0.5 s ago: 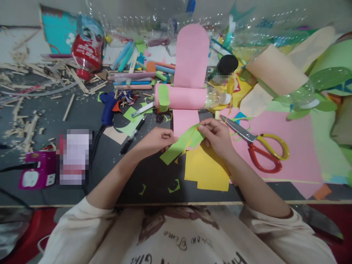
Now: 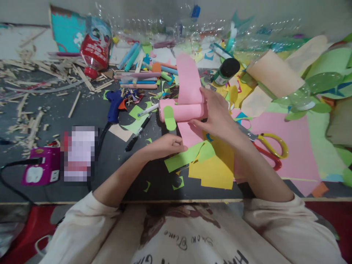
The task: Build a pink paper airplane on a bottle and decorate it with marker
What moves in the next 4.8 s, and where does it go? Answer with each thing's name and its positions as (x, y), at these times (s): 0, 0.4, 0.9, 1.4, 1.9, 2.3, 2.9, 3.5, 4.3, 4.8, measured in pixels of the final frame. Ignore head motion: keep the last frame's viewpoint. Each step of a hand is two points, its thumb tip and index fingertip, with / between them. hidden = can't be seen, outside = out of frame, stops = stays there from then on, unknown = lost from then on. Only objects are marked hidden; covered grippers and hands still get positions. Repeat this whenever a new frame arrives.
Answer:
pink paper and bottle airplane: (190, 111) (190, 92) (197, 96) (199, 104) stops
green paper strip: (189, 156) (189, 156) (181, 125) (185, 138) (184, 139) (181, 141) (189, 133) (187, 128) (184, 129) (184, 139)
left hand: (197, 154)/(178, 152) (181, 152)/(176, 154) (177, 126)/(169, 127) (180, 140)/(178, 143) (173, 125)/(171, 130) (173, 131)/(169, 125) (188, 132)/(179, 136) (187, 135)/(175, 137) (180, 133)/(172, 128) (183, 139)/(189, 125)
right hand: (188, 119)/(193, 92) (187, 105)/(194, 77) (193, 108)/(201, 80) (191, 134)/(195, 132) (187, 131)/(188, 129) (191, 128)/(189, 125) (192, 132)/(196, 143) (197, 125)/(196, 132) (192, 127)/(192, 134) (196, 123)/(199, 138)

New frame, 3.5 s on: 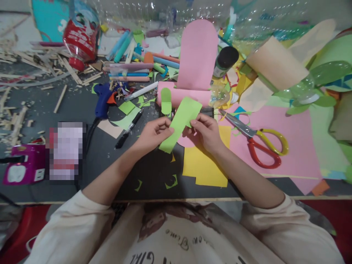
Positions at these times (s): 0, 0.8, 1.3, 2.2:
green paper strip: (180, 124) (177, 125) (177, 136) (173, 131)
left hand: (179, 132)/(168, 134) (172, 129)/(163, 124) (176, 135)/(182, 121) (174, 132)/(180, 118)
right hand: (190, 121)/(191, 128) (185, 122)/(186, 130) (189, 118)/(193, 135) (259, 149)/(254, 133)

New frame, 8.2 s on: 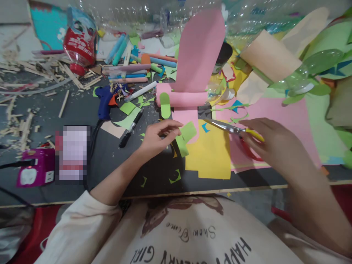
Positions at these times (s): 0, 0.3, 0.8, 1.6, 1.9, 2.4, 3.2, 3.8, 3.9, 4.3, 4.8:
green paper strip: (181, 143) (186, 124) (182, 127) (182, 131) (174, 132) (181, 133) (181, 138) stops
left hand: (179, 132)/(182, 129) (173, 136)/(180, 123) (185, 137)/(183, 121) (180, 137)/(179, 124) (178, 133)/(179, 131) (177, 131)/(179, 128) (176, 137)/(185, 135) (178, 129)/(178, 133) (181, 131)/(179, 133) (181, 132)/(179, 133) (180, 134)/(179, 133)
right hand: (240, 134)/(234, 127) (187, 125)/(187, 115) (190, 124)/(187, 125) (184, 137)/(179, 127) (184, 134)/(181, 133) (185, 131)/(182, 130) (186, 130)/(179, 135) (181, 135)/(176, 137) stops

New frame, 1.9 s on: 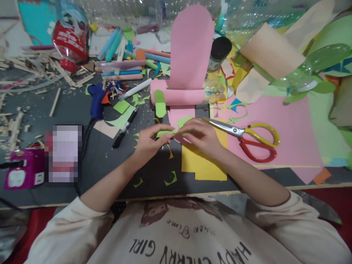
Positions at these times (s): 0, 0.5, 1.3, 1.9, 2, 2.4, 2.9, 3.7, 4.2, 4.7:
green paper strip: (169, 133) (176, 133) (176, 139) (173, 139) (173, 138) (174, 139) (174, 139) (172, 138) (173, 138) (173, 145)
left hand: (173, 134)/(174, 131) (172, 131)/(174, 128) (171, 137)/(181, 136) (173, 129)/(174, 133) (176, 131)/(175, 134) (176, 133)/(174, 133) (175, 134)/(174, 133) (172, 134)/(172, 137) (173, 135)/(172, 135) (176, 141)/(174, 128)
right hand: (179, 134)/(176, 133) (179, 132)/(178, 130) (180, 130)/(174, 136) (176, 136)/(172, 137) (175, 136)/(172, 137) (175, 136)/(173, 137) (175, 137)/(173, 138) (177, 134)/(178, 134) (178, 133)/(179, 134) (174, 137)/(177, 143)

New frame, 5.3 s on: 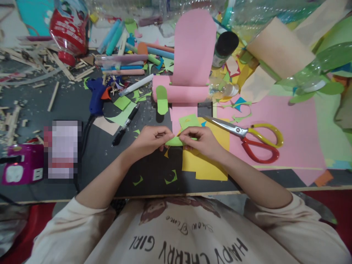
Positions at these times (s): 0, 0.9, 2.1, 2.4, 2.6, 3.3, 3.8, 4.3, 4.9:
green paper strip: (175, 142) (177, 132) (176, 134) (175, 134) (175, 135) (175, 137) (176, 134) (175, 140) (178, 132)
left hand: (175, 136)/(170, 143) (173, 129)/(166, 134) (176, 129)/(165, 137) (175, 128)/(164, 138) (176, 129)/(164, 139) (177, 133)/(170, 140) (172, 128)/(165, 138) (173, 133)/(159, 144) (172, 133)/(166, 141)
right hand: (178, 139)/(181, 143) (188, 121)/(190, 129) (181, 130)/(186, 137) (180, 133)/(185, 138) (180, 133)/(185, 138) (180, 131)/(183, 136) (182, 130)/(186, 136) (180, 135)/(185, 141) (187, 124)/(189, 128)

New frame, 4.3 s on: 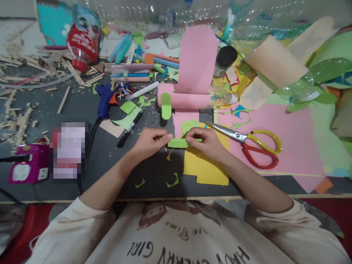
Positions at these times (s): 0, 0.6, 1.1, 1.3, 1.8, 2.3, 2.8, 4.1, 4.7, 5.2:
green paper strip: (178, 143) (180, 136) (183, 136) (186, 135) (188, 136) (185, 138) (173, 132) (180, 128) (174, 131) (170, 128)
left hand: (175, 136)/(162, 147) (175, 137)/(169, 144) (175, 136)/(169, 144) (174, 137)/(167, 144) (182, 143)/(175, 144) (179, 142)/(169, 152) (169, 135)/(160, 146) (175, 131)/(174, 130) (177, 136)/(176, 133) (170, 131)/(171, 130)
right hand: (182, 139)/(187, 144) (189, 128)/(191, 132) (192, 129)/(195, 134) (196, 124)/(199, 130) (182, 139)/(185, 146) (182, 136)/(191, 144) (185, 140)/(181, 134) (192, 128)/(188, 126) (183, 137)/(180, 134) (222, 132)/(215, 128)

